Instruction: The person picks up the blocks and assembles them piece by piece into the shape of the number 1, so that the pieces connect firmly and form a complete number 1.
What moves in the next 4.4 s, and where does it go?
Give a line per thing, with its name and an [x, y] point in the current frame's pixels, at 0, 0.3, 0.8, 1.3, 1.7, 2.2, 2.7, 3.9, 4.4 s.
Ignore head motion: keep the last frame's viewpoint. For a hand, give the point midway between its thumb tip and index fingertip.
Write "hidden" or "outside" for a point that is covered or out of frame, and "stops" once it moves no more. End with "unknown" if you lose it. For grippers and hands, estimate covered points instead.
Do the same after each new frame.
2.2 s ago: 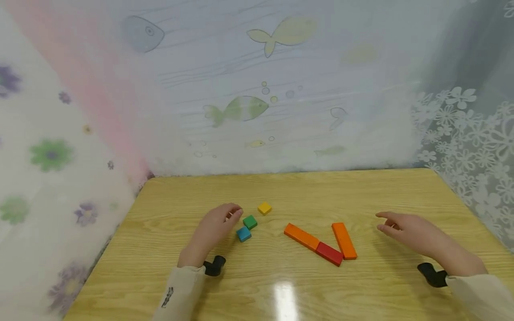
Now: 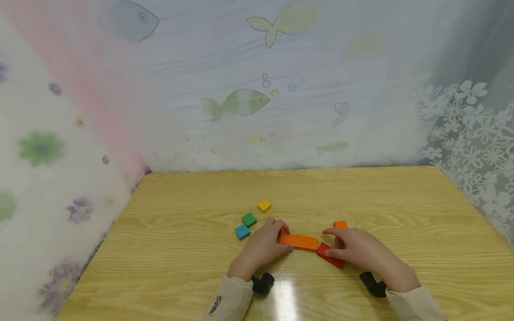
long orange block: [299, 242] [298, 244] [296, 247] [296, 250] [299, 256] [299, 258] [301, 261] [305, 267] [305, 268]
red rectangular block: [330, 255] [329, 258] [327, 260] [329, 256] [327, 246] [318, 234] [313, 232] [306, 246] [303, 246]
left hand: [289, 241] [288, 246] [286, 248] [285, 250] [286, 256] [286, 258] [288, 261] [290, 267] [290, 267]
right hand: [319, 244] [318, 248] [312, 251] [315, 248] [317, 239] [307, 227] [306, 224] [299, 238] [299, 237]

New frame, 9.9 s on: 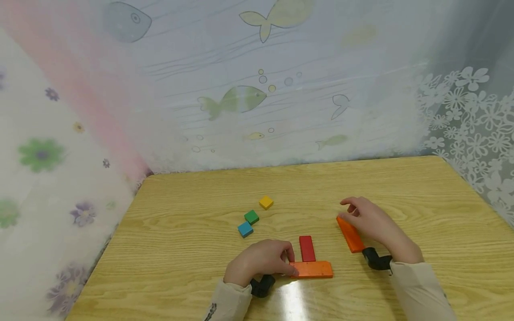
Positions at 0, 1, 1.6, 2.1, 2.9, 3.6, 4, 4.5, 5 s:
long orange block: [350, 235] [350, 234] [345, 236] [345, 234] [339, 228] [329, 217] [330, 218] [327, 217] [320, 216]
right hand: [336, 209] [339, 219] [331, 223] [333, 224] [333, 216] [327, 206] [327, 205] [324, 205] [317, 204]

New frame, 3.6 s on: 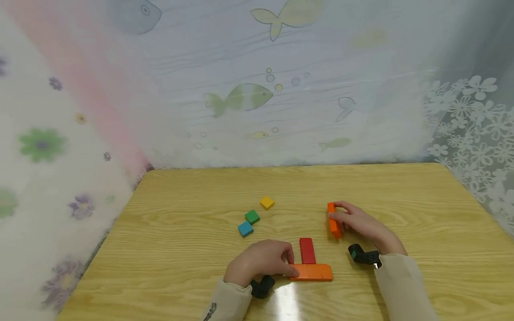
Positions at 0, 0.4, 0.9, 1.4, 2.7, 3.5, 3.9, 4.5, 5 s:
long orange block: [334, 221] [334, 221] [330, 220] [323, 219] [317, 219] [316, 220] [315, 220] [306, 218] [305, 219]
right hand: [329, 209] [329, 208] [326, 207] [319, 206] [311, 207] [310, 209] [311, 207] [308, 209] [305, 209]

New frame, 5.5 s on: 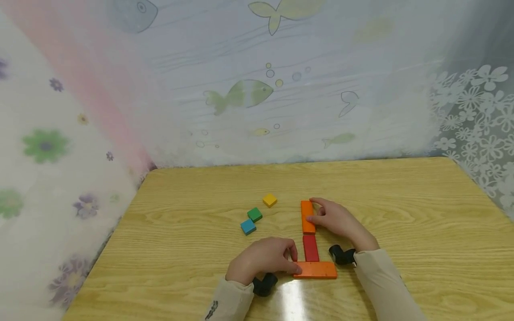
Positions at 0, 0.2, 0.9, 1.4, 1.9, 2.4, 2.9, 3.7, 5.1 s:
right hand: [305, 209] [304, 209] [304, 211] [303, 211] [304, 211] [303, 210] [304, 209] [305, 199] [280, 196]

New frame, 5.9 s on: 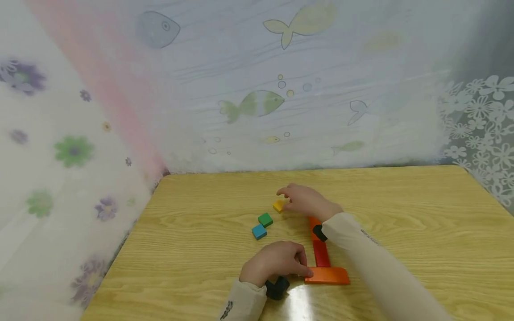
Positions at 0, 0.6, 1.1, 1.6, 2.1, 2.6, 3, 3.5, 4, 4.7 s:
small yellow block: [279, 206] [279, 205] [281, 206] [283, 199] [292, 195] [308, 190] [311, 189] [317, 191] [319, 195] [321, 201]
right hand: [278, 202] [274, 205] [277, 210] [278, 203] [289, 196] [302, 191] [307, 189] [314, 188] [315, 193] [316, 199]

